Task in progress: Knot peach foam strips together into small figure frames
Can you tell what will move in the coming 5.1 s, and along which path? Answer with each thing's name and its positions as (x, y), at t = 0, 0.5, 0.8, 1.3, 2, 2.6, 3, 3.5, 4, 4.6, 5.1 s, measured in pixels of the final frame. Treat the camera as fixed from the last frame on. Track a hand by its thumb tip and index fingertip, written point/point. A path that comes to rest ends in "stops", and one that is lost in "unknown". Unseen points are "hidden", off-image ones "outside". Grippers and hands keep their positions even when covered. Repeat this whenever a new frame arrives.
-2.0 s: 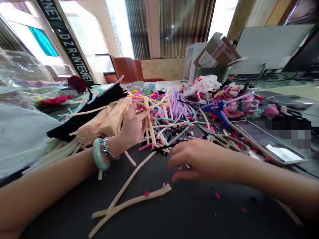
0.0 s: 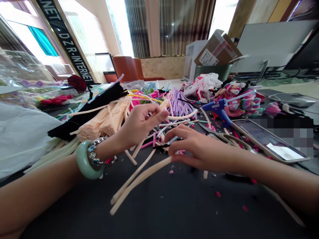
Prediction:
bunch of peach foam strips: (159, 113) (167, 129) (172, 128) (172, 124) (163, 125) (174, 133) (168, 126) (167, 130) (168, 129) (170, 127) (170, 122)
peach foam strip: (142, 177) (149, 152) (154, 154) (156, 153) (175, 157) stops
peach foam strip: hidden hidden hidden hidden hidden (190, 123) (214, 132) (207, 135) (208, 137) (207, 139) (207, 140)
left hand: (169, 112)/(162, 124) (177, 137)/(164, 145) (178, 133)/(169, 141) (176, 129)/(169, 138) (172, 121)/(168, 128) (179, 135)/(187, 124) (172, 118)/(166, 97) (174, 123)/(166, 113) (173, 119)/(176, 118) (171, 121)/(173, 113) (171, 121)/(173, 111)
right hand: (175, 157)/(174, 161) (180, 132)/(182, 136) (193, 114)/(194, 117) (193, 109)/(192, 111) (185, 129)/(187, 131) (192, 114)/(195, 123) (203, 98)/(206, 111) (193, 109)/(191, 118) (189, 120)/(195, 124) (186, 121)/(185, 125) (186, 124)/(185, 129)

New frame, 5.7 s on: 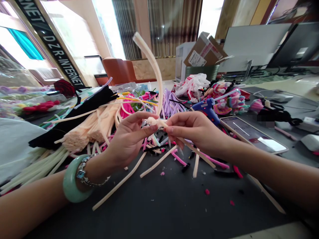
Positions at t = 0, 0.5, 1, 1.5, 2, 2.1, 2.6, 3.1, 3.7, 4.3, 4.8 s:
bunch of peach foam strips: (158, 124) (158, 124) (161, 125) (165, 128) (175, 117) (175, 118) (175, 117) (176, 119) (174, 115) (179, 115) (180, 117)
left hand: (159, 126)/(154, 117) (160, 128)/(154, 121) (159, 132)/(157, 126) (154, 135)/(164, 127) (166, 135)/(159, 120) (166, 136)/(158, 121) (163, 133)/(157, 128) (161, 132)/(157, 125) (159, 127)/(151, 121) (162, 129)/(156, 124) (162, 132)/(158, 124)
right hand: (166, 130)/(166, 133) (165, 131)/(163, 137) (166, 133)/(171, 132) (168, 131)/(174, 133) (172, 134)/(181, 137) (172, 134)/(180, 138) (167, 140)/(166, 141) (163, 146)/(158, 145) (164, 139)/(163, 136) (161, 136)/(160, 132) (162, 138)/(160, 131)

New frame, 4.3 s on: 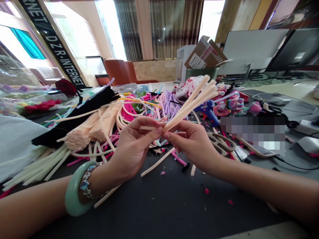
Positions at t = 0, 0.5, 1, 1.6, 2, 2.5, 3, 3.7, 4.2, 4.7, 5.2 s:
bunch of peach foam strips: (180, 116) (181, 117) (183, 114) (178, 117) (175, 116) (173, 118) (172, 119) (175, 113) (177, 112) (178, 113) (179, 116)
left hand: (164, 129)/(158, 124) (163, 131)/(160, 124) (151, 118)/(138, 100) (166, 130)/(165, 124) (166, 131)/(167, 132) (166, 133)/(164, 135) (166, 134)/(166, 136) (164, 128)/(170, 132) (169, 132)/(167, 127) (166, 137)/(166, 129) (162, 140)/(165, 137)
right hand: (163, 136)/(162, 131) (163, 137)/(161, 131) (170, 127)/(167, 127) (167, 130)/(167, 132) (168, 133)/(169, 138) (164, 138)/(165, 139) (165, 140)/(166, 143) (167, 130)/(170, 133) (169, 128)/(172, 132) (166, 132)/(169, 133) (164, 137)/(166, 137)

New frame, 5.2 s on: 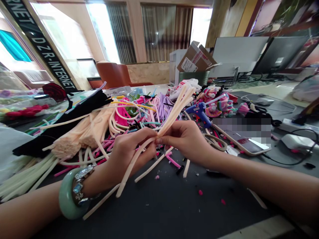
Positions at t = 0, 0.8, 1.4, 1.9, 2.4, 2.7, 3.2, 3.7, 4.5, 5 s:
bunch of peach foam strips: (170, 119) (170, 119) (171, 118) (170, 118) (168, 120) (165, 122) (162, 124) (156, 128) (153, 127) (151, 128)
left hand: (155, 145)/(157, 141) (157, 145)/(159, 142) (160, 141)/(159, 143) (160, 141)/(155, 146) (160, 142)/(156, 146) (151, 142)/(156, 141) (160, 139)/(154, 146) (161, 146)/(156, 151) (160, 140)/(147, 154) (157, 140)/(149, 149)
right hand: (156, 142)/(159, 141) (157, 141)/(161, 139) (158, 139)/(156, 136) (158, 139)/(157, 138) (158, 140)/(158, 140) (156, 140)/(158, 142) (156, 143)/(162, 145) (162, 150)/(161, 152) (152, 154)/(158, 153) (160, 150)/(159, 150)

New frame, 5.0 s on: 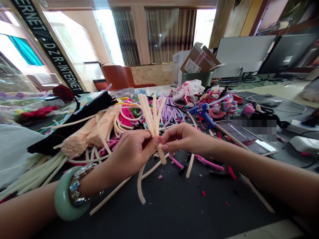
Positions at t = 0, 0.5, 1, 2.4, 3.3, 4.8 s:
bunch of peach foam strips: (155, 128) (154, 127) (154, 127) (156, 124) (151, 120) (148, 123)
left hand: (160, 140)/(153, 149) (161, 138)/(149, 152) (161, 138)/(151, 150) (166, 140)/(161, 141) (160, 140)/(159, 135) (157, 141)/(160, 138)
right hand: (163, 149)/(162, 150) (163, 148)/(162, 145) (163, 148)/(161, 147) (163, 137)/(166, 132) (165, 135)/(167, 135) (163, 145)/(160, 145)

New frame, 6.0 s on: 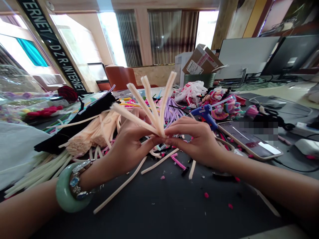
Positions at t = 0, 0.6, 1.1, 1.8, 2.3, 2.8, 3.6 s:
bunch of peach foam strips: (156, 122) (153, 118) (157, 122) (142, 141) (157, 154) (156, 151) (157, 148)
left hand: (162, 137)/(166, 134) (164, 135)/(164, 135) (164, 139)/(166, 142) (153, 159)/(162, 153) (155, 143)/(158, 149) (156, 140)/(160, 144) (160, 139)/(158, 144)
right hand: (165, 141)/(164, 138) (165, 139)/(161, 136) (167, 135)/(164, 137) (162, 148)/(164, 154) (166, 155)/(171, 161) (161, 152)/(169, 157) (164, 147)/(167, 148)

